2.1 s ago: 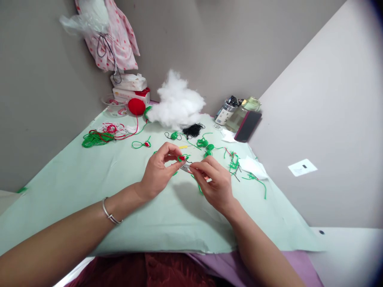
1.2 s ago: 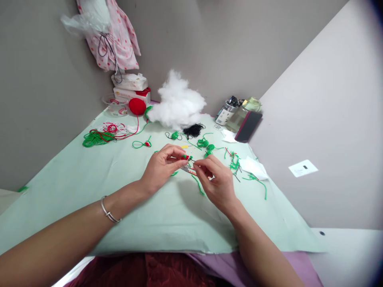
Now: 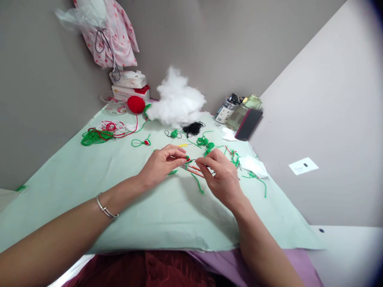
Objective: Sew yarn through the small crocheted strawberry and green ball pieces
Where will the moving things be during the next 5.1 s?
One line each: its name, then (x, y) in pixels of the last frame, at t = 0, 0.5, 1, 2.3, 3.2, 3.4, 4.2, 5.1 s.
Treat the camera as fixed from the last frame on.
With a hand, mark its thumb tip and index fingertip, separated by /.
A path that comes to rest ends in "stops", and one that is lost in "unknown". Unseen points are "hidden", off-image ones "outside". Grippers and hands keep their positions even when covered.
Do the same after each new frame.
left hand: (188, 160)/(188, 161) (191, 161)/(193, 163) (191, 163)/(192, 162) (190, 166)/(182, 163) (187, 156)/(181, 154) stops
right hand: (201, 162)/(196, 165) (198, 164)/(195, 167) (198, 164)/(196, 166) (191, 172)/(182, 176) (191, 169)/(187, 172) (198, 158)/(196, 159) (196, 157)/(198, 158) (198, 161)/(194, 165)

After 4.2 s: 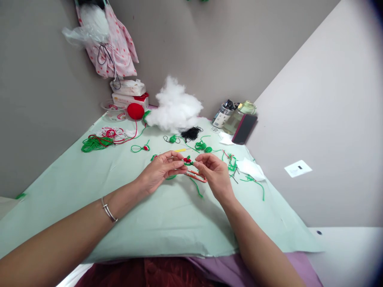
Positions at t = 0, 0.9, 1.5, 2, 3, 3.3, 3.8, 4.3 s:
small red and green crocheted piece: (187, 159) (186, 161) (189, 165) (188, 165) (187, 178) (188, 183) (184, 177) (176, 161)
red-handled thread snips: (196, 175) (196, 175) (196, 175) (196, 175) (196, 175) (196, 175) (196, 175) (188, 172)
sewing needle: (194, 162) (190, 165) hidden hidden hidden (208, 153) (200, 156) hidden
short black yarn strand: hidden hidden hidden hidden (193, 169) (202, 166) (195, 165) hidden
left hand: (186, 162)/(182, 160) (186, 162)/(180, 161) (188, 167)/(187, 166) (188, 166)/(184, 166) (193, 173)/(189, 178) (195, 181)/(189, 183) (190, 177)/(191, 175) (181, 163)/(182, 159)
right hand: (194, 162)/(196, 163) (196, 166)/(192, 170) (192, 169)/(194, 173) (188, 168)/(193, 166) (198, 156)/(199, 160) (207, 152)/(210, 156) (202, 154)/(203, 157) (193, 175)/(193, 175)

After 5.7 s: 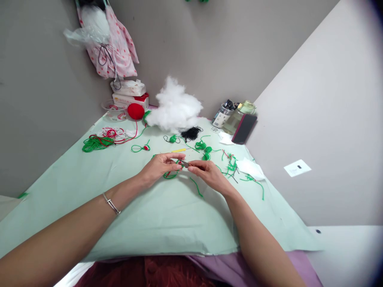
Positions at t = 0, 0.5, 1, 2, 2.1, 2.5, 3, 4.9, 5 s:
small red and green crocheted piece: (180, 163) (180, 164) (177, 166) (165, 155) stops
red-handled thread snips: (187, 164) (188, 164) (199, 190) stops
short black yarn strand: hidden hidden hidden (126, 121) (128, 123) (133, 130) (146, 133) hidden hidden
left hand: (184, 166)/(185, 157) (184, 167)/(185, 157) (183, 166)/(186, 160) (120, 118)/(117, 122) (124, 120)/(122, 123) (127, 128)/(130, 126) (146, 127)/(138, 136) unknown
right hand: (188, 166)/(193, 176) (191, 165)/(190, 171) (186, 164)/(181, 160) (192, 159)/(190, 162) (193, 159)/(191, 162) (191, 164)/(188, 167) (189, 165)/(186, 168) (200, 182)/(203, 190) (210, 172)/(212, 179)

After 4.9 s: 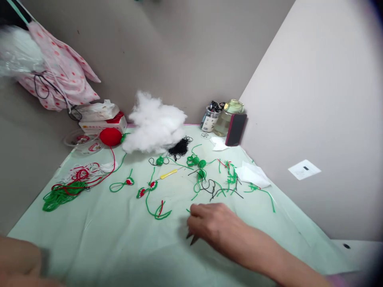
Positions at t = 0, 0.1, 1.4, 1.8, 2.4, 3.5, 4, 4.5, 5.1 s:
right hand: (198, 222)/(204, 234) (208, 201)/(212, 210) (248, 153)/(250, 153) (207, 181)/(207, 184) (205, 169)/(205, 173) (179, 181)/(181, 186) (182, 157)/(180, 161) (183, 149)/(183, 150) (188, 135)/(187, 136)

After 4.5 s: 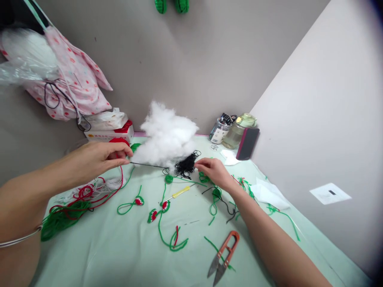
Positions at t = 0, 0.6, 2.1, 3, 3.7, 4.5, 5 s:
red-handled thread snips: (224, 255) (224, 255) (224, 255) (224, 255) (213, 214) (201, 169) (192, 164)
long black yarn strand: hidden hidden hidden (157, 155) (149, 155) (154, 157) (147, 159)
right hand: (197, 165)/(195, 166) (199, 148)/(197, 149) (201, 139)/(203, 143) (177, 168)/(173, 171) unknown

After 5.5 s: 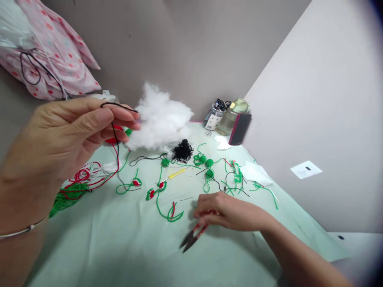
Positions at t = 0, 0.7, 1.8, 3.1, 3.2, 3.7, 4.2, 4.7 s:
sewing needle: (186, 199) (187, 181) (191, 182) (193, 188) (194, 179) (193, 182) (197, 178) (188, 187)
long black yarn strand: (114, 129) (169, 149) (190, 192) (180, 173) (184, 175) (191, 176) (190, 180) (187, 182)
left hand: (123, 116)/(133, 119) (173, 156)/(181, 161) (189, 187)/(188, 193) (182, 171)/(187, 180) (182, 175)/(190, 178) (186, 187)/(195, 185) (186, 189)/(191, 190) (188, 181)/(194, 197)
right hand: (200, 215)/(197, 219) (196, 185)/(194, 191) (196, 185)/(196, 193) (197, 189)/(195, 195) (198, 183)/(197, 189) (196, 182)/(196, 188) (196, 177)/(197, 183) (191, 189)/(188, 192)

